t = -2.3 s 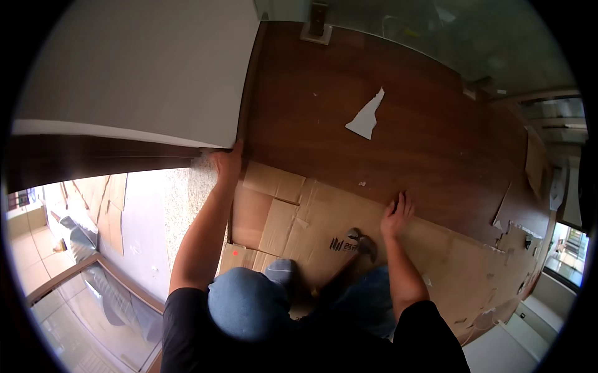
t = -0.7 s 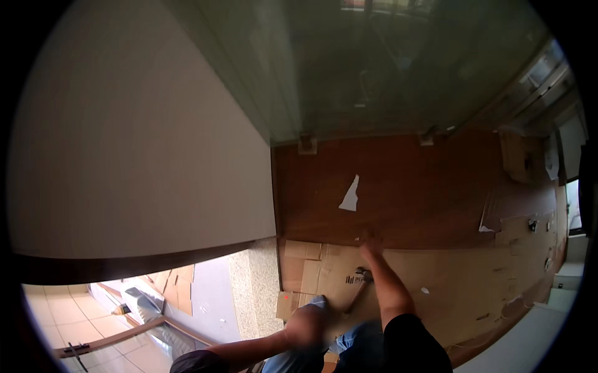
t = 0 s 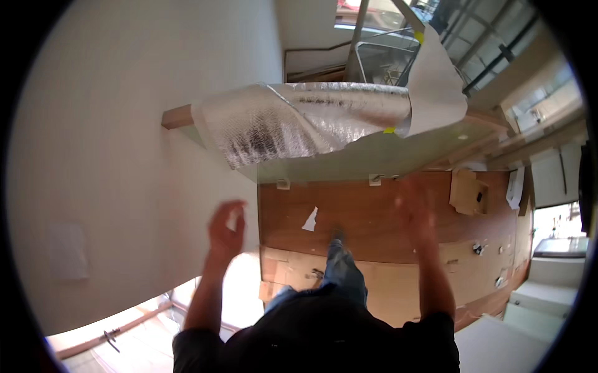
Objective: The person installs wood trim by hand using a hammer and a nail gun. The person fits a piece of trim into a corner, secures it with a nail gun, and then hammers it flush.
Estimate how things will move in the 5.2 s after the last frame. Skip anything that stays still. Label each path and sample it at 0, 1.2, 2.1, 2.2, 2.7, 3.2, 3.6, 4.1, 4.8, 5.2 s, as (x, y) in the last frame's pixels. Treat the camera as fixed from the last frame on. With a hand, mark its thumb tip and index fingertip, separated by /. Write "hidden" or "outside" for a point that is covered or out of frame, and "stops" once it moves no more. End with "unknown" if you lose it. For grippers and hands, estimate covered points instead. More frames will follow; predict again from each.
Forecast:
left hand: (240, 215)/(242, 205) (270, 98)/(264, 109) (274, 101)/(264, 110) (271, 98)/(264, 108) (272, 101)/(271, 107) (288, 128)/(266, 112) (300, 197)/(291, 181) (271, 86)/(267, 102) (279, 92)/(276, 107) (279, 96)/(280, 109)
right hand: (400, 204)/(405, 187) (398, 116)/(394, 112) (398, 115)/(394, 111) (398, 115)/(395, 111) (397, 124)/(393, 108) (394, 120)/(390, 97) (389, 115)/(384, 92) (394, 125)/(389, 108) (409, 121)/(402, 113) (403, 118)/(399, 109)

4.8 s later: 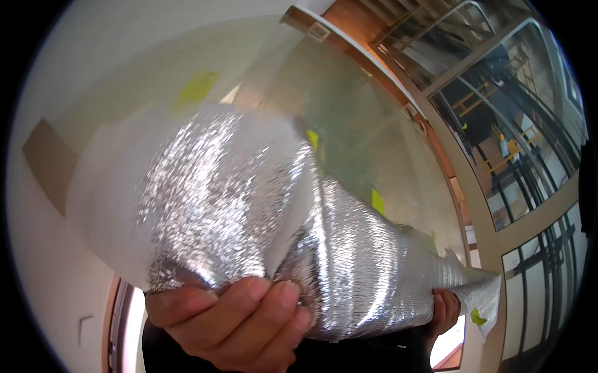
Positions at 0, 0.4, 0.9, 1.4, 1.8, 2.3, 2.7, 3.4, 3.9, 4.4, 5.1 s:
left hand: (296, 371)/(293, 317) (294, 363)/(298, 313) (282, 349)/(280, 305) (269, 230)/(265, 227) (246, 232)/(246, 225) (207, 204)/(210, 198) (196, 206)/(193, 203) (218, 137)/(219, 135) (239, 82)/(244, 76) stops
right hand: (427, 303)/(436, 299) (427, 303)/(441, 298) (417, 298)/(442, 295) (464, 276)/(503, 272) (467, 270)/(508, 259) (295, 230)/(304, 224) (228, 213)/(229, 211) (253, 178)/(256, 175) (283, 122)/(285, 119) (268, 90)/(271, 87) (257, 79)/(264, 73)

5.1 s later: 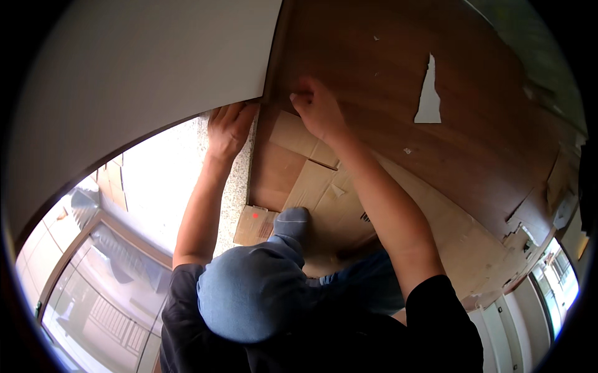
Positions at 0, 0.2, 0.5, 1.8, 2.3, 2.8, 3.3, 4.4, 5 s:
L-shaped wood trim piece: (276, 56) (281, 50) (286, 52) (283, 86) (302, 58) (344, 35) (391, 154) (340, 301) (332, 322)
left hand: (250, 108)/(256, 102) (238, 107)/(242, 95) (237, 106)/(243, 90) (251, 106)/(251, 93) (264, 112)/(260, 96) (276, 122)/(278, 107) (338, 211)/(353, 193) (301, 326)/(311, 322) outside/(354, 365)
right hand: (292, 93)/(301, 81) (281, 94)/(289, 76) (272, 106)/(272, 89) (280, 99)/(275, 83) (290, 60)/(311, 44) (331, 68)/(345, 63) (391, 226)/(405, 200) outside (351, 363)/outside

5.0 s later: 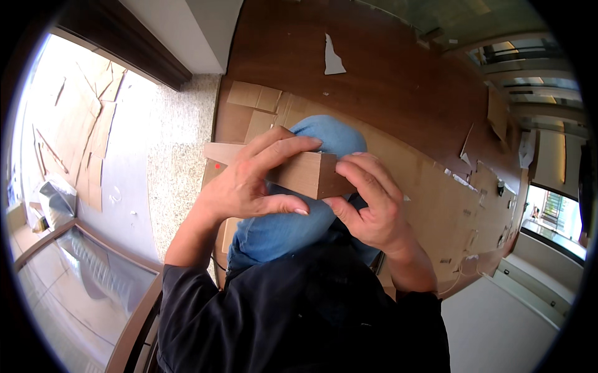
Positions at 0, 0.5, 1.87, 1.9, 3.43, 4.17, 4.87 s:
L-shaped wood trim piece: (290, 171) (310, 182) (323, 176) (324, 177) (286, 186) (323, 166) (380, 197)
yellow pneumatic nail gun: hidden hidden (384, 250) (384, 250) (413, 219) (406, 255) (375, 258)
left hand: (306, 220)/(313, 143) (335, 216)/(339, 158) (322, 207)/(299, 135) (323, 206)/(299, 134) (319, 214)/(313, 154) (336, 208)/(280, 104) (395, 216)/(404, 174)
right hand: (327, 199)/(336, 165) (330, 203)/(346, 165) (415, 228)/(425, 223) (409, 235)/(418, 231) (413, 256)/(406, 219) (398, 258)/(404, 256) (368, 256)/(378, 254)

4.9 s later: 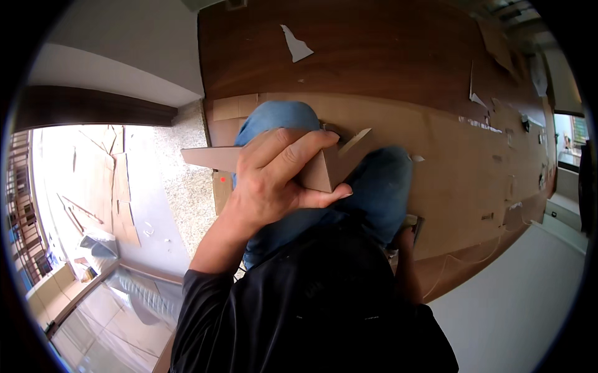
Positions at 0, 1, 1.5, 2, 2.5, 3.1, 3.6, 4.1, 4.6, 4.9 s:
L-shaped wood trim piece: (313, 170) (246, 155) (244, 150) (321, 171) (314, 173) (291, 161) (259, 155) (228, 155) (195, 144) (180, 152)
yellow pneumatic nail gun: (407, 230) (393, 247) stops
left hand: (347, 185)/(330, 136) (344, 186)/(344, 154) (342, 178)/(340, 144) (344, 191)/(340, 141) (339, 195)/(336, 145) (319, 192)/(292, 124) (273, 187)/(246, 107) (262, 178)/(228, 109) (217, 163)/(177, 104) (193, 182)/(158, 107)
right hand: (398, 230)/(409, 225) (328, 185)/(343, 157) (327, 176)/(346, 148) (347, 174)/(346, 153) (335, 183)/(331, 164) (386, 158)/(379, 143) (396, 167)/(393, 156) (392, 169)/(394, 161) stops

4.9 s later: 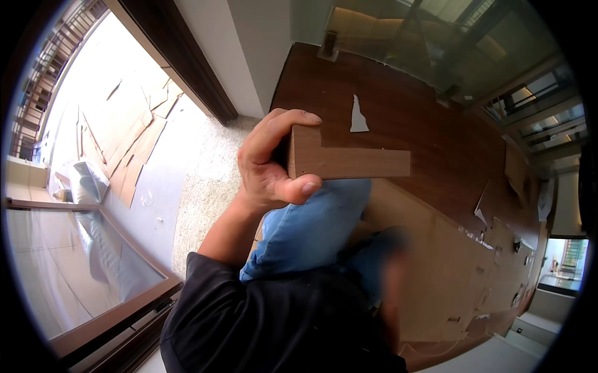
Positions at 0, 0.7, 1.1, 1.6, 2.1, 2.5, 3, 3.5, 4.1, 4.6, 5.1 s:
L-shaped wood trim piece: (318, 160) (304, 139) (253, 100) (270, 145) (294, 161) (321, 144) (285, 120) (273, 128) (272, 121) stops
left hand: (325, 184)/(309, 120) (302, 160)/(283, 103) (253, 118)/(234, 70) (355, 184)/(355, 171) (363, 246)/(360, 242) (352, 220)/(364, 209) (242, 143)/(242, 144) (253, 127)/(255, 133) (256, 120)/(258, 127) (252, 117)/(256, 122) (251, 116)/(258, 122)
right hand: (391, 254)/(396, 247) (388, 253)/(396, 247) (386, 253)/(395, 246) (394, 189)/(395, 182) (313, 184)/(312, 170) (326, 161)/(330, 147) (287, 100)/(289, 96) (280, 87)/(283, 85) (273, 104)/(277, 101) (274, 107)/(277, 106) (276, 108)/(279, 107)

